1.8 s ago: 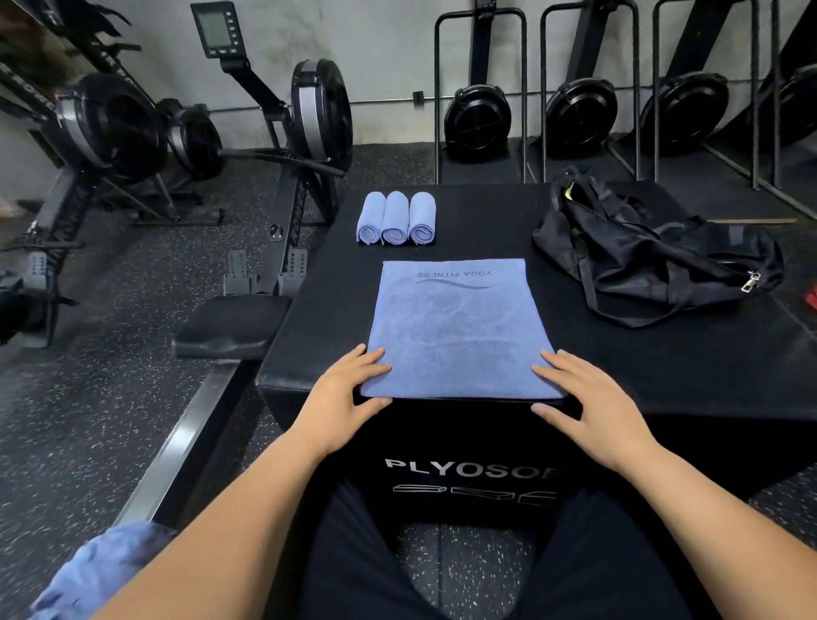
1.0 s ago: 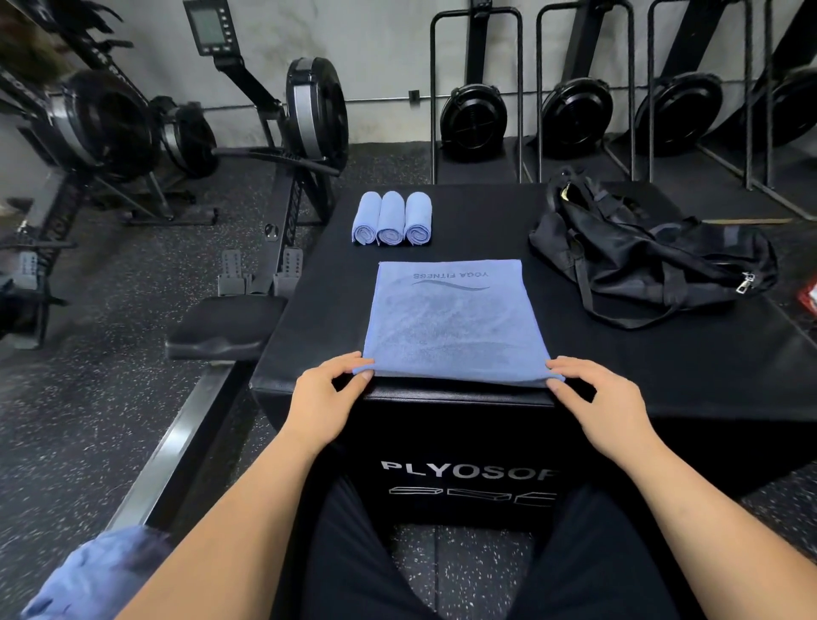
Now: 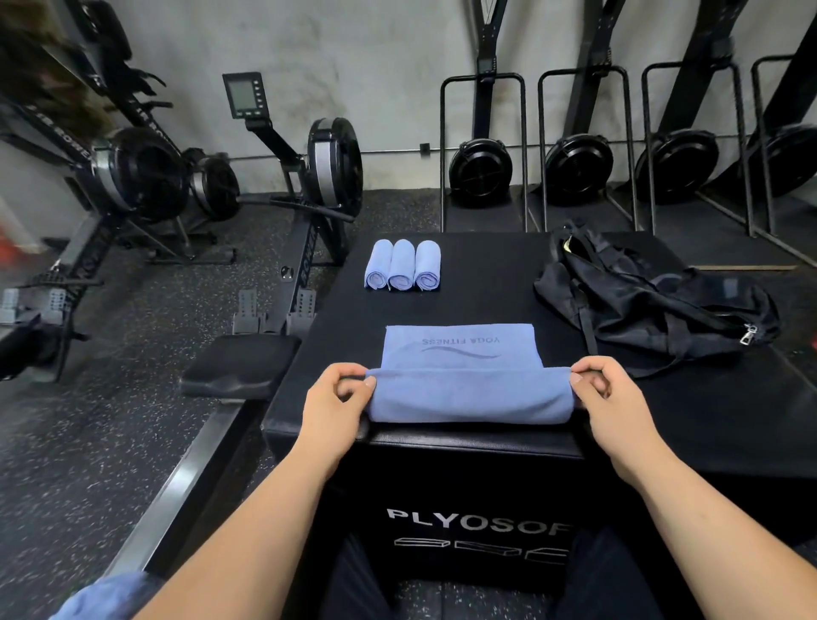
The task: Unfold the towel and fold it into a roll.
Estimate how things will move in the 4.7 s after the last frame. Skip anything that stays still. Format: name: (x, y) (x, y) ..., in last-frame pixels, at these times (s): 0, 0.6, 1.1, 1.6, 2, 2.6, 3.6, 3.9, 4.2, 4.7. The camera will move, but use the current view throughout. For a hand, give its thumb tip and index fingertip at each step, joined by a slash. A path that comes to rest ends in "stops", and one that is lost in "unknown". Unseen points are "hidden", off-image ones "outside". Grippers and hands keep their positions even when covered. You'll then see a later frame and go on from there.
light blue towel: (466, 377) (463, 364) (464, 367) (466, 351) (466, 357) (460, 353) (480, 360) (479, 360) (478, 360) (470, 358)
left hand: (370, 383)/(367, 376) (383, 348)/(389, 339) (384, 364)/(390, 349) (388, 339)/(388, 317) (398, 349)/(393, 324) (448, 347)/(442, 322) (411, 375)/(410, 353) (412, 375)/(412, 348) (416, 376)/(415, 348) (440, 393)/(443, 364)
right hand: (575, 379)/(573, 374) (545, 350)/(533, 338) (527, 362)/(531, 355) (541, 317)/(547, 308) (529, 331)/(529, 320) (460, 345)/(465, 332) (477, 367)/(479, 350) (461, 359)/(478, 345) (465, 367)/(469, 345) (462, 375)/(467, 351)

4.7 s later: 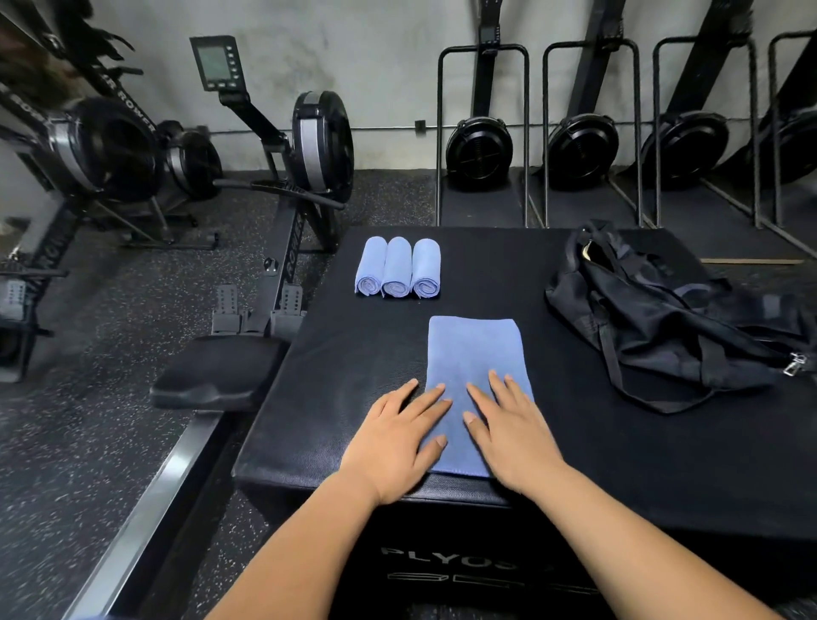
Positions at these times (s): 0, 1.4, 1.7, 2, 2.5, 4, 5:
light blue towel: (477, 390) (481, 394) (483, 389) (483, 386) (482, 384) (479, 379) (475, 373)
left hand: (443, 434)/(445, 395) (404, 449)/(440, 439) (431, 460)/(443, 436) (438, 439)/(440, 429) (432, 427)/(436, 431) (425, 347)/(417, 338) (433, 372)/(428, 347)
right hand: (469, 411)/(473, 378) (522, 466)/(526, 453) (528, 450)/(533, 444) (527, 453)/(534, 446) (537, 443)/(542, 435) (529, 358)/(533, 348) (523, 366)/(515, 343)

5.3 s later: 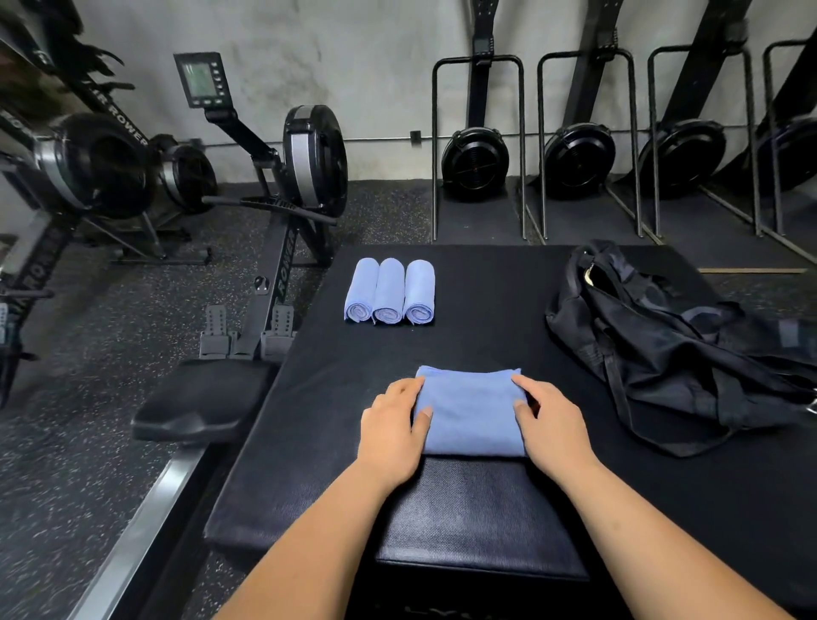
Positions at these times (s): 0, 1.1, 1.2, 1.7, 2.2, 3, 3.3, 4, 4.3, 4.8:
light blue towel: (470, 412) (468, 419) (468, 419) (473, 419) (481, 445) (477, 489) (476, 487) (476, 470) (474, 465) (474, 458)
left hand: (426, 407)/(421, 377) (448, 429)/(434, 386) (448, 433)/(433, 389) (430, 401)/(412, 363) (422, 488)/(431, 466) (416, 536)/(422, 530) (408, 558)/(426, 540) (410, 497)/(413, 501) (410, 505)/(431, 501) (412, 504)/(412, 475)
right hand: (521, 405)/(515, 379) (485, 431)/(484, 388) (483, 431)/(485, 391) (509, 414)/(522, 370) (547, 472)/(529, 450) (533, 549)/(533, 540) (558, 579)/(536, 542) (530, 512)/(549, 531) (533, 507)/(531, 507) (535, 513)/(530, 485)

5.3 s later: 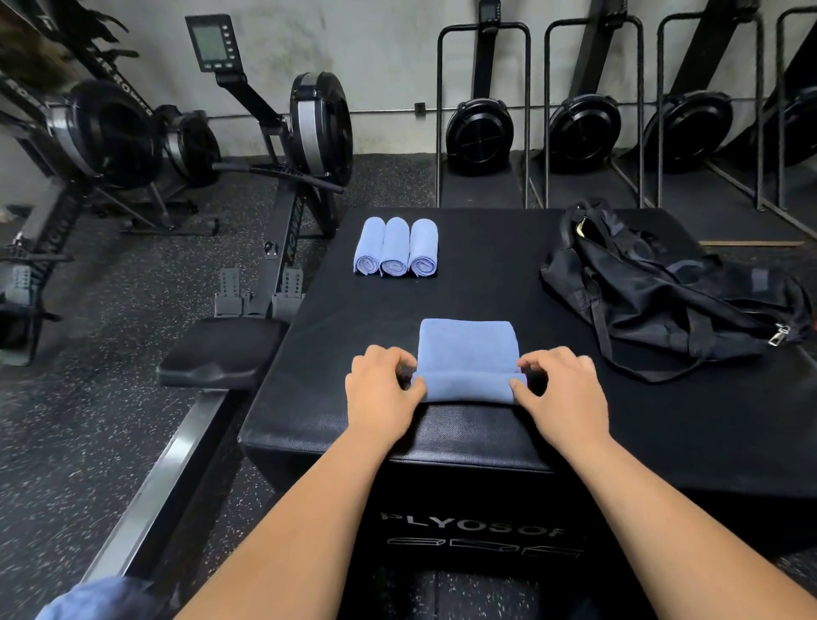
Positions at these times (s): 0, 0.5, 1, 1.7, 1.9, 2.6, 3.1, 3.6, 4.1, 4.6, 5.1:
light blue towel: (468, 366) (468, 359) (468, 347) (465, 331) (463, 325) (462, 313) (462, 307) (457, 256) (443, 245) stops
left hand: (418, 378)/(416, 371) (422, 392)/(427, 366) (421, 351)/(417, 347) (427, 330)/(420, 320) (426, 311)/(419, 311) (444, 331)/(428, 296) (448, 332)/(442, 303) (440, 328)/(420, 295) (441, 328)/(418, 298) (439, 331)/(418, 308) (324, 389)/(290, 357)
right hand: (516, 383)/(520, 373) (518, 397)/(507, 372) (517, 355)/(519, 355) (503, 333)/(505, 325) (501, 313)/(498, 316) (490, 337)/(482, 305) (466, 340)/(476, 298) (443, 280)/(469, 259) (432, 275)/(455, 241) (436, 309)/(451, 258) (338, 369)/(346, 307)

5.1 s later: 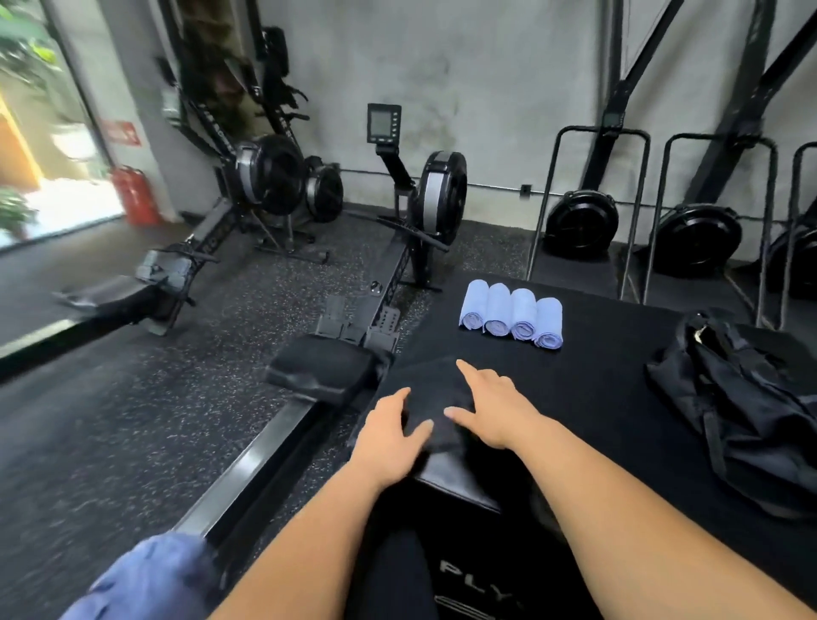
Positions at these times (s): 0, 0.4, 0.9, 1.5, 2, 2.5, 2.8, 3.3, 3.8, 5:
light blue towel: (163, 571) (163, 571) (163, 571) (163, 571) (163, 571) (149, 592) (141, 584) (175, 504) (317, 408) (492, 447)
left hand: (430, 422)/(403, 387) (283, 492)/(263, 468) (158, 619)/(127, 603) outside/(96, 613) outside/(98, 618) outside outside/(52, 604) (129, 489)/(117, 454) (277, 384)/(273, 362) (508, 446)/(507, 431)
right hand: (447, 408)/(461, 355) (290, 466)/(301, 408) (168, 581)/(178, 522) outside/(145, 594) outside/(132, 596) (155, 568)/(127, 563) (138, 526)/(112, 523) (142, 450)/(123, 436) (291, 320)/(285, 305) (561, 439)/(568, 444)

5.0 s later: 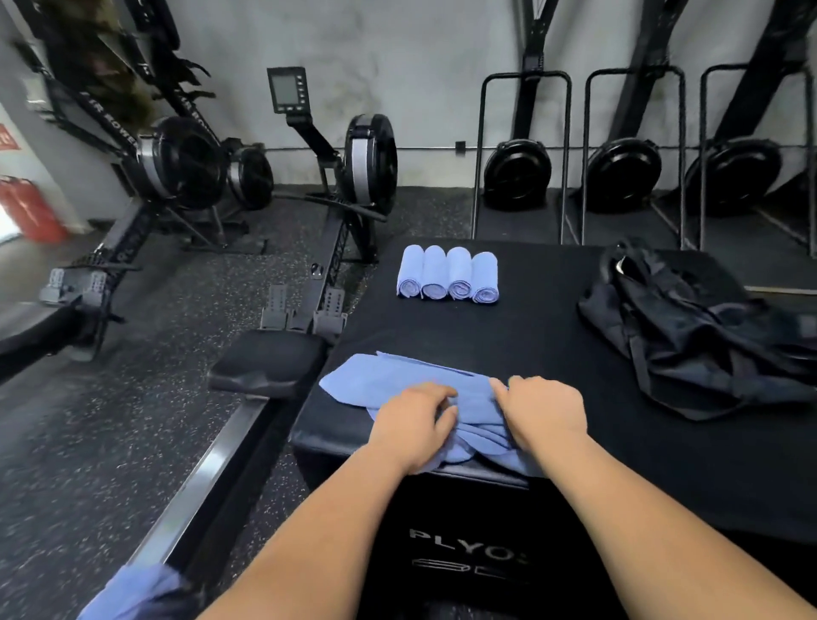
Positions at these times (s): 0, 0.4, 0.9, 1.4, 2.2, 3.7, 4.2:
light blue towel: (447, 409) (459, 414) (478, 403) (489, 414) (492, 416) (488, 392) (493, 400)
left hand: (453, 407)/(453, 393) (456, 405)/(440, 390) (455, 408)/(441, 388) (470, 382)/(450, 381) (482, 369)/(459, 337) (426, 427)/(437, 408) (450, 489)/(446, 446)
right hand: (504, 390)/(513, 394) (490, 384)/(464, 372) (535, 363)/(542, 355) (525, 375)/(549, 376) (518, 358)/(539, 340) (521, 461)/(531, 451) (523, 466)/(515, 443)

